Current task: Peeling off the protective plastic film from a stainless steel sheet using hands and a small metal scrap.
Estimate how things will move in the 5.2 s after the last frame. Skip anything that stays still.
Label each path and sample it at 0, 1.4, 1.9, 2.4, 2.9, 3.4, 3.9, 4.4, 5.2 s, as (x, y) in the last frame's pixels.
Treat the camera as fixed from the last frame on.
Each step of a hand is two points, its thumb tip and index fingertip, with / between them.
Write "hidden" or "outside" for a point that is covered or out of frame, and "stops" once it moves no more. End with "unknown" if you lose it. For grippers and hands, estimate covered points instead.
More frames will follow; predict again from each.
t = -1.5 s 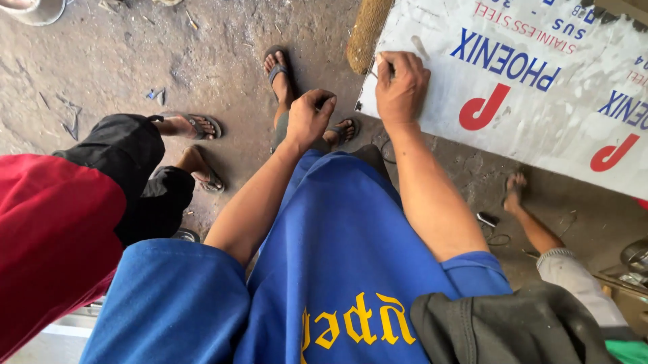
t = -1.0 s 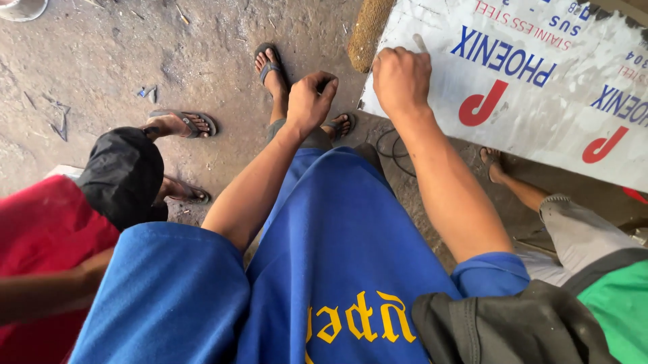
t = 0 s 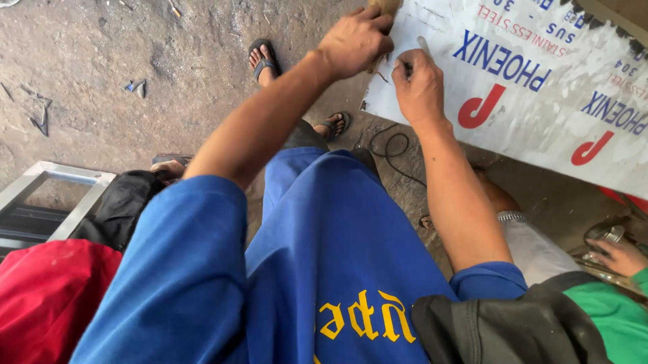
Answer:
small dark metal scrap: hidden (356, 70) (353, 75) (346, 77) (331, 82) (340, 85) (326, 90) stops
left hand: (380, 50)/(385, 50) (364, 68)/(362, 68) (364, 75)/(362, 73) (356, 76)/(355, 76) (341, 83)/(340, 83) (349, 86)/(348, 86) (336, 88)/(335, 87) (338, 87)/(336, 88) (336, 92)/(336, 93)
right hand: (401, 62)/(401, 65) (394, 52)/(397, 57) (389, 46)/(394, 49) (408, 49)/(412, 53) (396, 43)/(399, 43) (391, 46)/(395, 49) (395, 42)/(401, 45) (394, 37)/(399, 29) (397, 33)/(401, 29)

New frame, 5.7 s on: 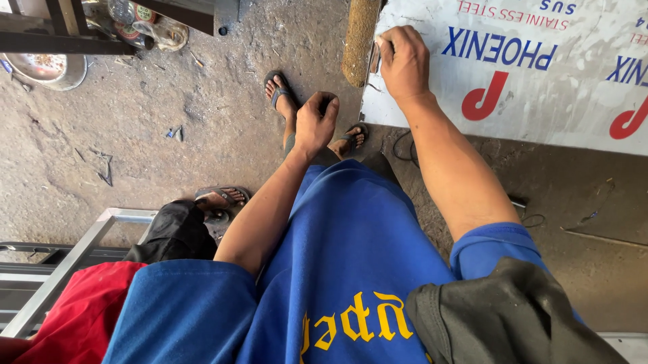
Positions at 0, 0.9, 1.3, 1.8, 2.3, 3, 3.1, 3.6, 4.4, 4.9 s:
small dark metal scrap: (325, 104) (336, 91) (344, 56) (345, 44) hidden hidden hidden hidden hidden hidden
left hand: (334, 101)/(335, 101) (343, 88)/(344, 87) (351, 52)/(350, 51) (353, 36)/(349, 40) stops
right hand: (388, 40)/(387, 44) (395, 32)/(388, 10) (385, 27)/(381, 10) (382, 22)/(383, 19) (395, 27)/(394, 25) (388, 30)/(390, 27) (390, 29)/(391, 29) (390, 25)/(392, 23) (396, 18)/(399, 27) (386, 23)/(393, 30)

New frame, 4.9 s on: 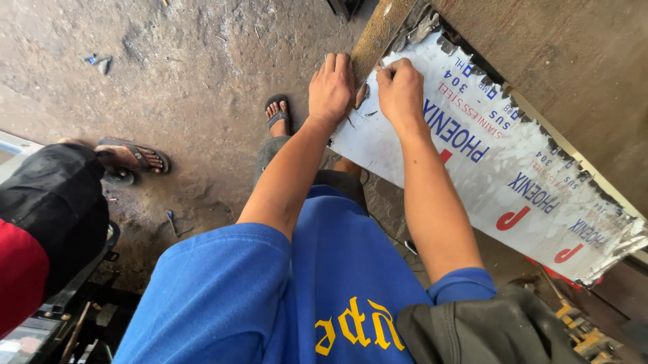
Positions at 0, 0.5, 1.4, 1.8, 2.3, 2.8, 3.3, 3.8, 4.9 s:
left hand: (350, 66)/(346, 67) (348, 67)/(346, 67) (366, 79)/(345, 66) (350, 67)/(346, 67) (351, 65)/(347, 66) (350, 66)/(345, 66) (351, 63)/(347, 62) (372, 78)/(372, 75) (381, 77)/(380, 68)
right hand: (383, 68)/(386, 77) (396, 89)/(392, 89) (395, 74)/(394, 74) (367, 86)/(376, 82) (377, 81)/(376, 66) (380, 79)/(376, 72) (389, 87)/(388, 78) (470, 153)/(505, 161) (467, 147)/(506, 158)

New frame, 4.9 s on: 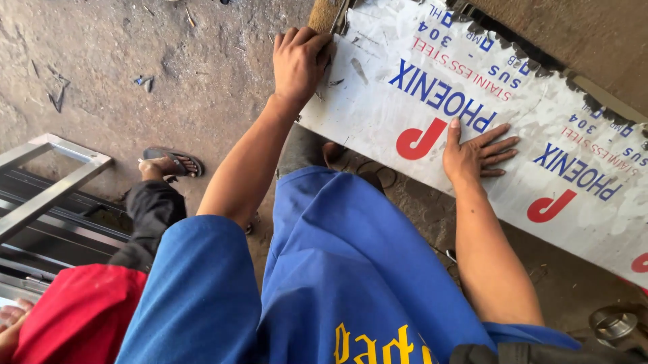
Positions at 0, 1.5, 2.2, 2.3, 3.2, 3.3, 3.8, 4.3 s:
left hand: (331, 43)/(328, 34) (321, 59)/(316, 48) (319, 59)/(325, 54) (323, 59)/(328, 54) (360, 34)/(354, 23) (355, 29)/(345, 19) (344, 9)/(334, 15) (345, 48)/(339, 43)

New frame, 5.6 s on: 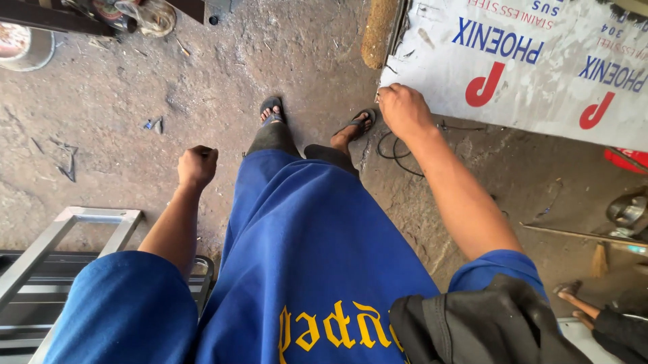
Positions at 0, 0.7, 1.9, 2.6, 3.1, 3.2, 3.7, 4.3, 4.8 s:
small dark metal scrap: (205, 154) (248, 114) (298, 120) (307, 118) (302, 117) (300, 116) (291, 121) (291, 120) (278, 119)
left hand: (216, 151)/(213, 150) (261, 110)/(257, 111) (311, 119)/(309, 120) (322, 116)/(318, 123) (316, 117)/(312, 122) (314, 116)/(310, 119) (306, 121)/(301, 123) (306, 120)/(301, 122) (292, 118)/(289, 121)
right hand: (381, 99)/(384, 99) (382, 96)/(384, 93) (389, 89)/(392, 89) (385, 85)/(389, 84) (381, 75)/(388, 79) (384, 76)/(388, 78) (397, 75)/(407, 72) (390, 74)/(389, 81) (389, 70)/(389, 71)

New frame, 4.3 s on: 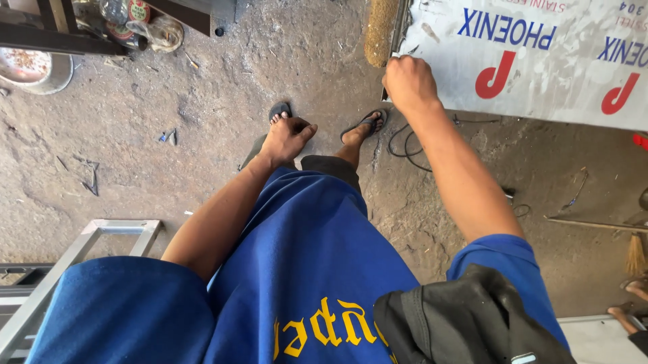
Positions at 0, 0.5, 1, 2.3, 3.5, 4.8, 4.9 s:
small dark metal scrap: (300, 126) (287, 126) (288, 124) (283, 125) (266, 125) hidden hidden
left hand: (315, 126)/(310, 128) (301, 125)/(298, 128) (303, 121)/(299, 124) (297, 123)/(296, 134) (280, 123)/(279, 133) (285, 118)/(283, 123) (283, 119)/(282, 123)
right hand: (397, 73)/(396, 81) (396, 70)/(396, 71) (390, 68)/(396, 69) (399, 65)/(398, 58) (406, 60)/(405, 58) (396, 67)/(398, 65) (393, 69)/(397, 67)

